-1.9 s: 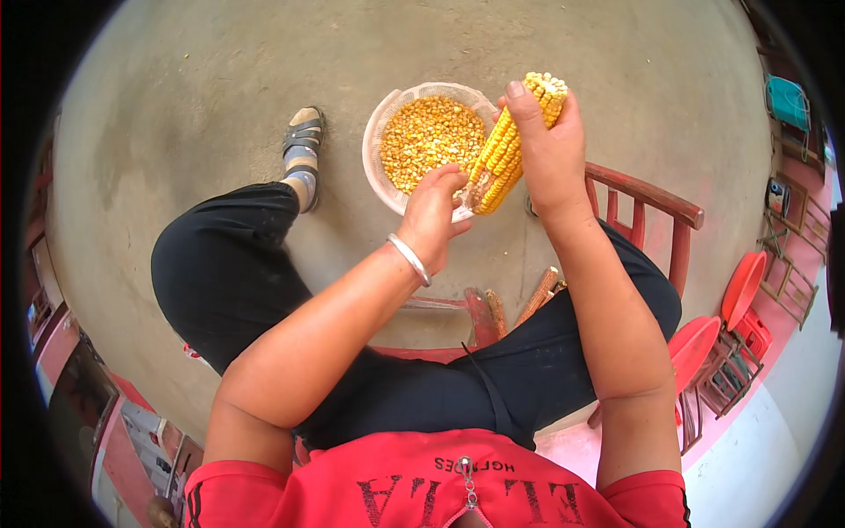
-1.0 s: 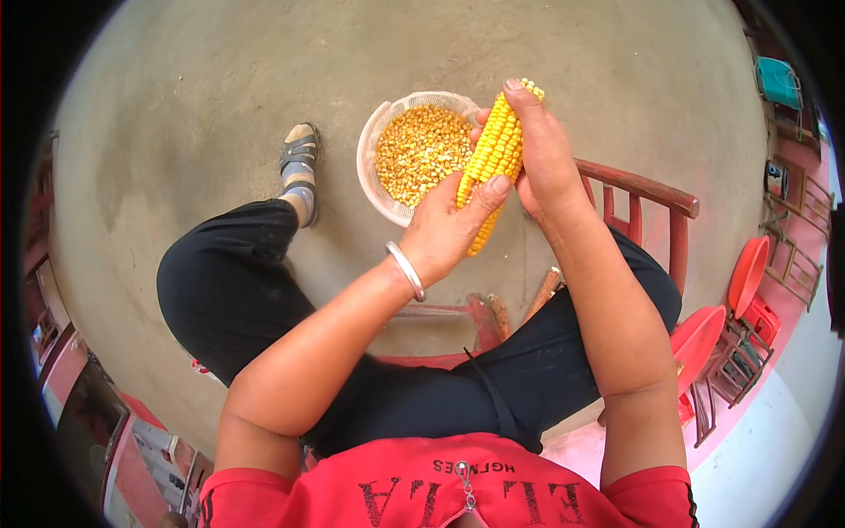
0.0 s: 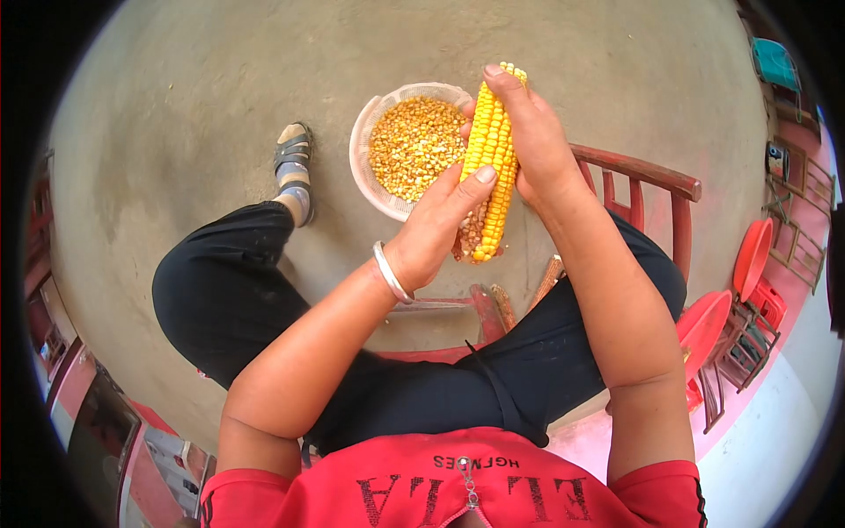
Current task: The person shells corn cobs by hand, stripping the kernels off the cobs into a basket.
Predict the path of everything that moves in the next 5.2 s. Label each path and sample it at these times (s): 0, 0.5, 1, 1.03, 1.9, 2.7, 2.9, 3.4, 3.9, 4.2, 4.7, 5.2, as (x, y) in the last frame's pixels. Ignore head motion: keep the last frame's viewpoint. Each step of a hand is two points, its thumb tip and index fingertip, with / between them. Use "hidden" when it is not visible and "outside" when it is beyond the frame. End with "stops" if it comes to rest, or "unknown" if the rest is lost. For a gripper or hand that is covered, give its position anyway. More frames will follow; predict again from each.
partly shelled yellow corn cob: (490, 164) (432, 146) (432, 157) (438, 153) (448, 146) (429, 135) (424, 130) (422, 124) (427, 125) (427, 127) (425, 126) (456, 107)
left hand: (484, 167)/(503, 175) (401, 142)/(435, 156) (417, 53)/(447, 88) (421, 50)/(451, 85) (434, 43)/(466, 78) (404, 32)/(436, 62) (401, 25)/(434, 57) (406, 20)/(437, 53) (416, 26)/(439, 55) (409, 24)/(435, 53) (412, 13)/(440, 51) (424, 61)/(410, 63)
right hand: (490, 70)/(481, 89) (453, 131)/(419, 135) (454, 156)/(409, 138) (461, 150)/(418, 129) (466, 142)/(440, 133) (446, 120)/(405, 112) (437, 122)/(401, 108) (435, 130)/(409, 96) (434, 156)/(406, 100) (424, 130)/(401, 102) (434, 159)/(401, 108) (478, 93)/(452, 93)

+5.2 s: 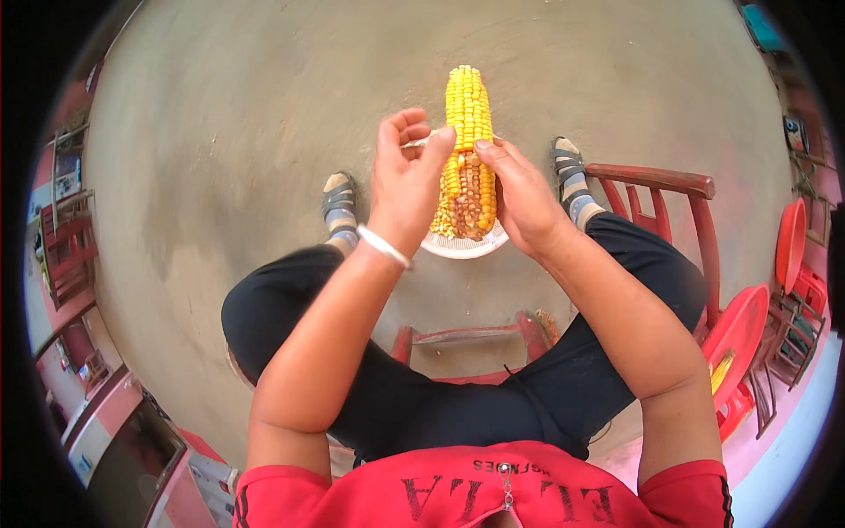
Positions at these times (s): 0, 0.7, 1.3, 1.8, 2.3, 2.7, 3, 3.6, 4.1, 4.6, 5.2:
partly shelled yellow corn cob: (469, 153) (481, 136) (471, 138) (466, 144) (479, 134) (476, 130) (477, 135) (482, 130) (481, 133) (490, 140) (496, 126)
left hand: (433, 121)/(424, 120) (476, 146)/(460, 138) (464, 137)/(479, 136) (459, 150)/(473, 151) (468, 148)/(485, 128) (450, 143)/(470, 125) (464, 136)/(473, 122) (464, 137)/(474, 120) (465, 136)/(476, 121) (477, 147)/(475, 154) (472, 129)/(483, 126)
right hand: (484, 139)/(465, 141) (502, 117)/(477, 121) (486, 123)/(474, 116) (471, 136)/(468, 120) (502, 113)/(473, 124) (501, 115)/(472, 124) (500, 122)/(467, 125) (503, 118)/(476, 118) (500, 121)/(473, 121) (492, 131)/(490, 124) (515, 110)/(488, 117)

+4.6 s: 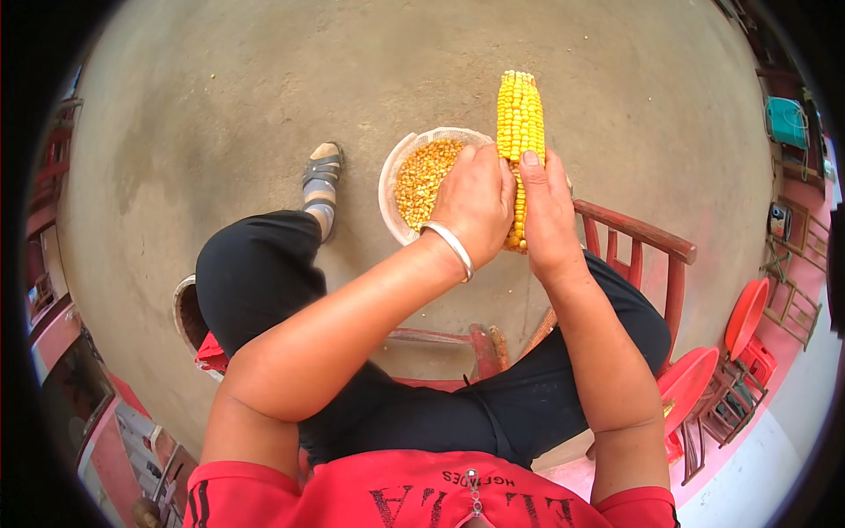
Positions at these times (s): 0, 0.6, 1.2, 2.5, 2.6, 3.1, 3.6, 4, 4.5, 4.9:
partly shelled yellow corn cob: (520, 160) (535, 150) (528, 150) (522, 151) (520, 151) (510, 155) (513, 158) (512, 168) (541, 168) (566, 184)
left hand: (508, 164)/(500, 169) (516, 146)/(520, 144) (518, 148)/(519, 144) (485, 152)/(508, 148) (492, 145)/(513, 146) (487, 158)/(491, 147) (495, 153)/(498, 152) (496, 162)/(497, 170) (518, 170)/(514, 162) (529, 170)/(537, 182)
right hand: (530, 154)/(521, 144) (561, 142)/(529, 138) (558, 143)/(525, 133) (553, 147)/(514, 141) (552, 147)/(515, 136) (542, 150)/(509, 139) (538, 150)/(515, 138) (532, 161)/(512, 154) (564, 130)/(532, 133) (627, 123)/(589, 125)

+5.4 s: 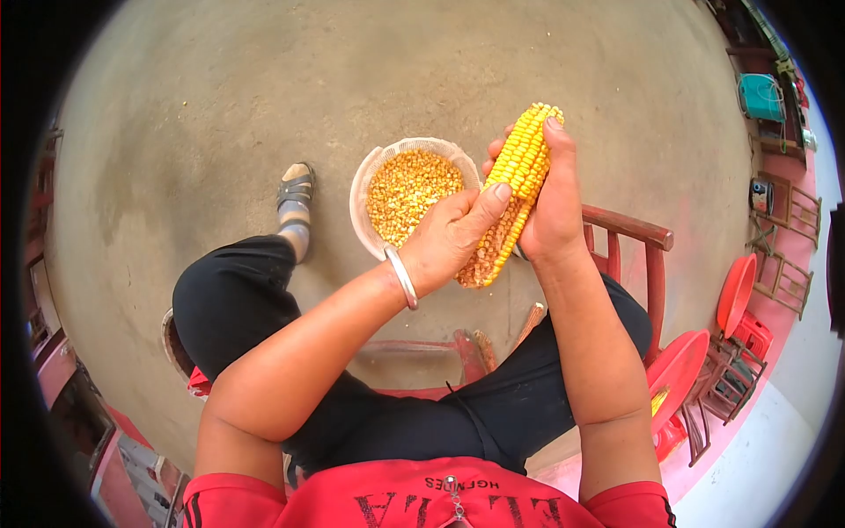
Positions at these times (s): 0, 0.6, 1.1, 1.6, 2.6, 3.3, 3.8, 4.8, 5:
partly shelled yellow corn cob: (514, 195) (510, 201) (504, 198) (503, 188) (510, 198) (512, 204) (490, 206) stops
left hand: (504, 187)/(511, 215) (517, 200)/(521, 208) (524, 226)/(521, 212) (494, 192)/(481, 187) (489, 167)/(514, 208) (505, 202)/(504, 224) (488, 209)/(482, 224) (476, 224)/(483, 235) (489, 213)/(490, 231)
right hand: (555, 122)/(516, 133) (556, 126)/(512, 139) (538, 123)/(503, 140) (532, 121)/(509, 130) (541, 117)/(500, 129) (538, 125)/(504, 136) (489, 136)/(485, 143) (494, 131)/(485, 147) (498, 132)/(487, 146)

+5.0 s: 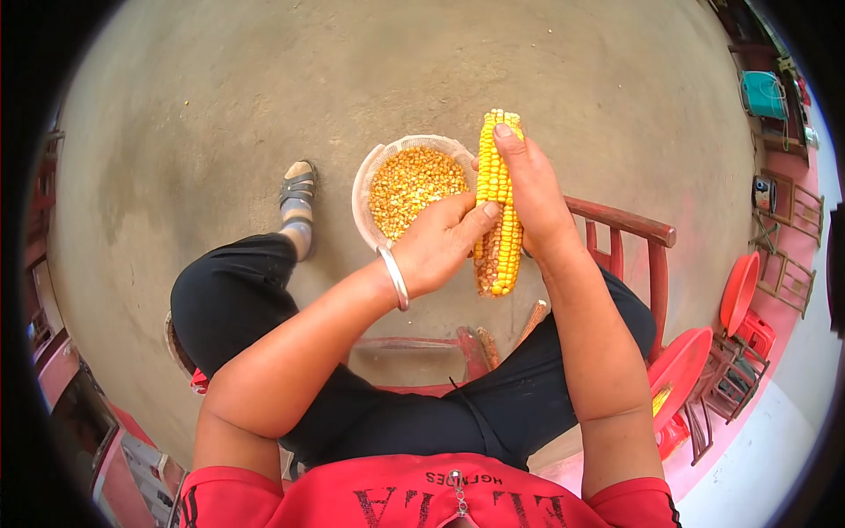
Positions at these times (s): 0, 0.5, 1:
left hand: (491, 209)/(493, 227) (477, 182)/(494, 204) (488, 202)/(485, 223)
right hand: (499, 128)/(489, 143) (530, 120)/(494, 140) (503, 132)/(477, 147)

